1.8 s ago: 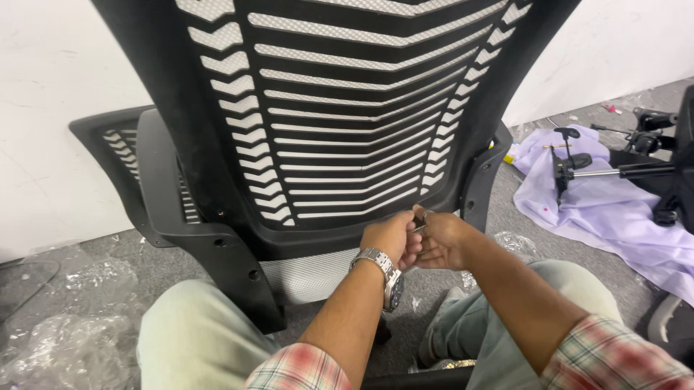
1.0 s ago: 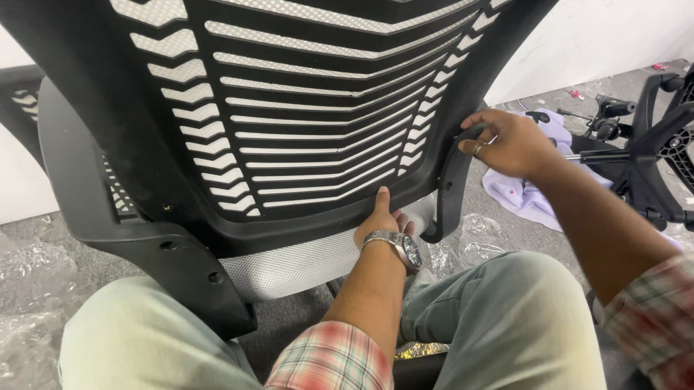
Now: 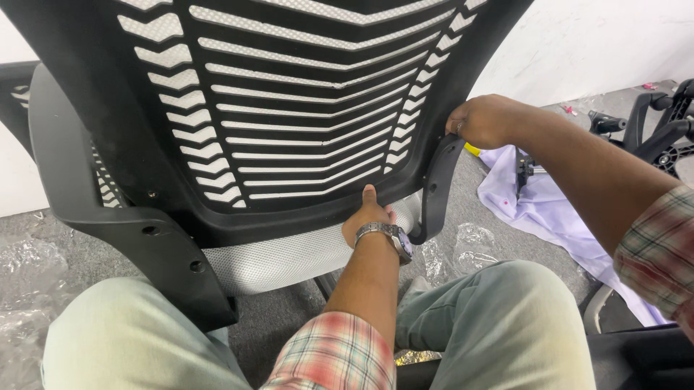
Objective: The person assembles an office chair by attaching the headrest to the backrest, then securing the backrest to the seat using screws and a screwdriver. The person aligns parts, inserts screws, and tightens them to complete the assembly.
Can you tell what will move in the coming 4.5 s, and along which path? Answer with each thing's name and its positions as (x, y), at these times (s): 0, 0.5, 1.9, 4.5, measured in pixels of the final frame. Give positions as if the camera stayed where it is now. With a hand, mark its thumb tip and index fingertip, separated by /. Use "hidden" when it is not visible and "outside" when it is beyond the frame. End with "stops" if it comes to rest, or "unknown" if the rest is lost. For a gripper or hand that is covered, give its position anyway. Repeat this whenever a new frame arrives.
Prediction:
black slatted chair backrest: (295, 108) (296, 113) (302, 102) (295, 135)
left hand: (366, 185)/(380, 208) (361, 182)/(371, 206) (363, 182)/(359, 214) (334, 188)/(337, 195)
right hand: (457, 126)/(451, 131) (448, 91)/(472, 114) (450, 55)/(439, 47) unknown

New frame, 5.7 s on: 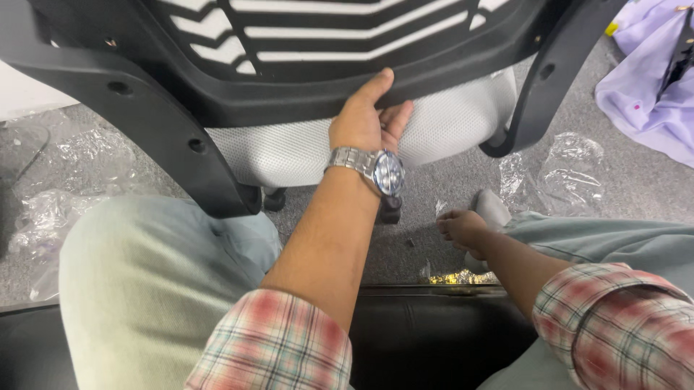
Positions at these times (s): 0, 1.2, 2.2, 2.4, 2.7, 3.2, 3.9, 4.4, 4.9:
black slatted chair backrest: (320, 38) (331, 43) (346, 59) stops
small metal screw: (411, 243) (411, 243) (411, 243) (411, 243) (411, 243) (461, 214) hidden hidden hidden
left hand: (388, 71)/(386, 86) (403, 68)/(402, 99) (439, 220)/(435, 224) (442, 212)/(437, 213) (447, 206)/(444, 208) (458, 206)/(458, 208) (447, 204)/(451, 209) (444, 209)/(443, 218) (509, 142)/(503, 169)
right hand: (440, 225)/(438, 222) (425, 240)/(427, 235) (457, 229)/(457, 225) (464, 229)/(463, 224) (462, 230)/(461, 222) (455, 226)/(457, 217) (439, 227)/(441, 225) (434, 242)/(442, 232) (475, 198)/(474, 186)

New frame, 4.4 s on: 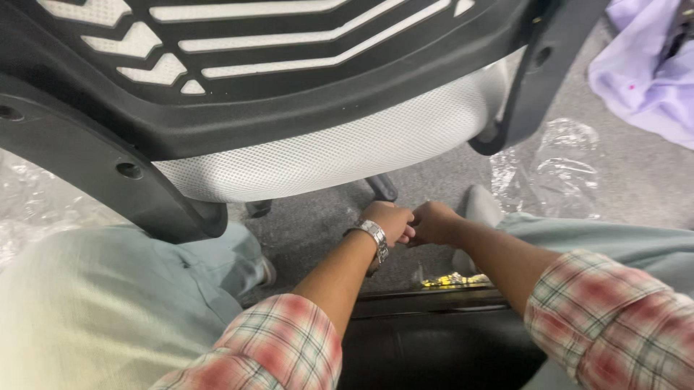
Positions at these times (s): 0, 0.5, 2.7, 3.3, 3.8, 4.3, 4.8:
black slatted chair backrest: (287, 49) (287, 49) outside outside (224, 4) (223, 12) (228, 12)
left hand: (411, 212)/(412, 220) (450, 148)/(453, 173) (341, 46)/(311, 106) (348, 55)/(320, 121) (338, 53)/(314, 120) (336, 37)/(323, 99) (335, 37)/(326, 98)
right hand: (409, 243)/(417, 232) (433, 202)/(433, 189) unknown

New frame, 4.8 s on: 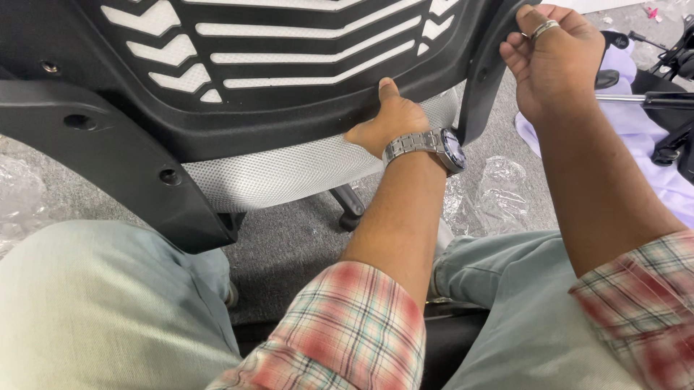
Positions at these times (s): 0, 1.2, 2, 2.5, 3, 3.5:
left hand: (383, 82)/(364, 120) (394, 84)/(370, 118) (400, 80)/(374, 116) stops
right hand: (524, 10)/(539, 20) (534, 17)/outside (543, 13)/outside (547, 12)/outside (545, 12)/(551, 5) (545, 17)/(544, 9)

